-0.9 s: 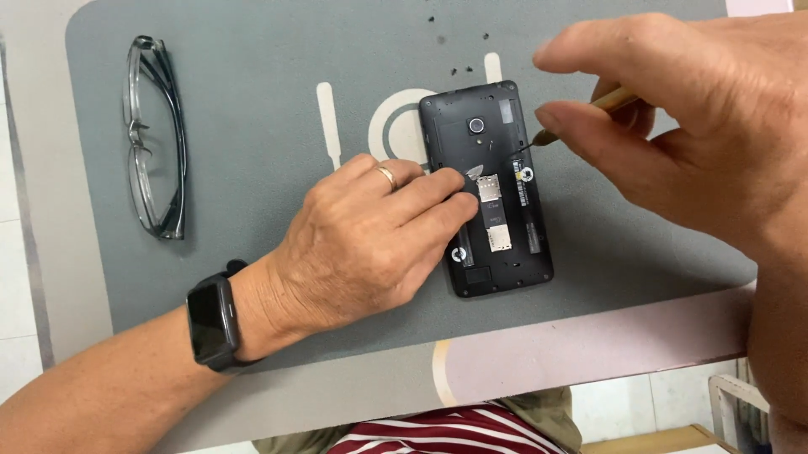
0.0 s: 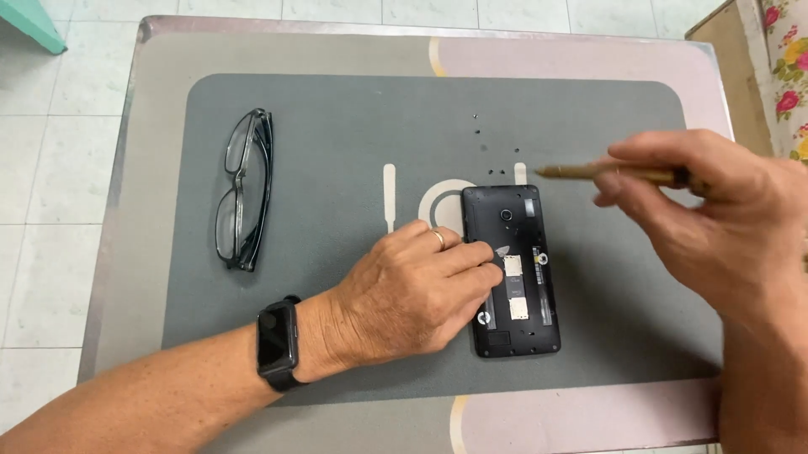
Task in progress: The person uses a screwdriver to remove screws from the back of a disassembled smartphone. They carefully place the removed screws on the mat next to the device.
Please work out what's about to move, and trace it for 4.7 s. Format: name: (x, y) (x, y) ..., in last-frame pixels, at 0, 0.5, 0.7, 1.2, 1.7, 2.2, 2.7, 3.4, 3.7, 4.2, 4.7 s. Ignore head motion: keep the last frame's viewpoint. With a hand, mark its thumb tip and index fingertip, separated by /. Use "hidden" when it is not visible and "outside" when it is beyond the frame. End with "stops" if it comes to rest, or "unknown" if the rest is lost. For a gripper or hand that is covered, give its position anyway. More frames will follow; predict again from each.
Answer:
gold precision screwdriver: (609, 173) (586, 150) (574, 153) (577, 152) (636, 289) (611, 361) (601, 361) (600, 360) (597, 360) (604, 367) (600, 370)
left hand: (487, 272)/(482, 280) (486, 276)/(477, 280) (485, 273)/(478, 280) (481, 269)/(488, 267) (466, 244)/(470, 251) (464, 253)/(459, 262) (469, 262)/(451, 267) (486, 289)/(467, 295) (493, 311)/(467, 318) (485, 330)/(479, 342) (460, 302)/(483, 323)
right hand: (599, 170)/(618, 151) (593, 139)/(600, 119) (585, 139)/(589, 119) (586, 141)/(590, 117) (660, 297)/(675, 246) (632, 370)/(652, 340) (622, 370)/(641, 342) (620, 367)/(633, 343) (622, 366)/(632, 345) (625, 369)/(639, 348) (625, 368)/(640, 353)

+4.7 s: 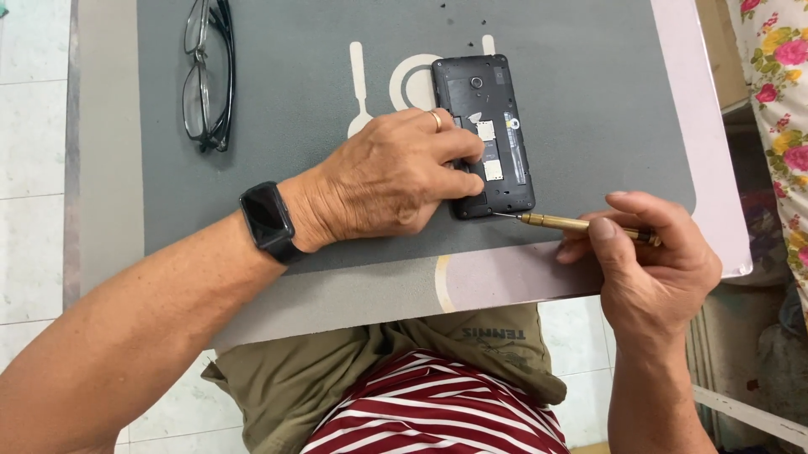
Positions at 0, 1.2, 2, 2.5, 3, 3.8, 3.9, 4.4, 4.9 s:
gold precision screwdriver: (576, 226) (561, 194) (538, 201) hidden hidden (557, 191) (558, 192) (564, 197) (565, 198)
left hand: (438, 170)/(462, 188) (440, 151)/(432, 161) (437, 144)/(425, 154) (443, 152)/(428, 157) (444, 151)/(430, 156) stops
right hand: (599, 218)/(611, 201) (538, 198)/(517, 158) (536, 205)/(498, 174) (531, 194)/(510, 167) (521, 193)/(501, 172) (526, 181)/(512, 163) (527, 193)/(505, 175) (522, 182)/(521, 169) (542, 175)/(513, 163)

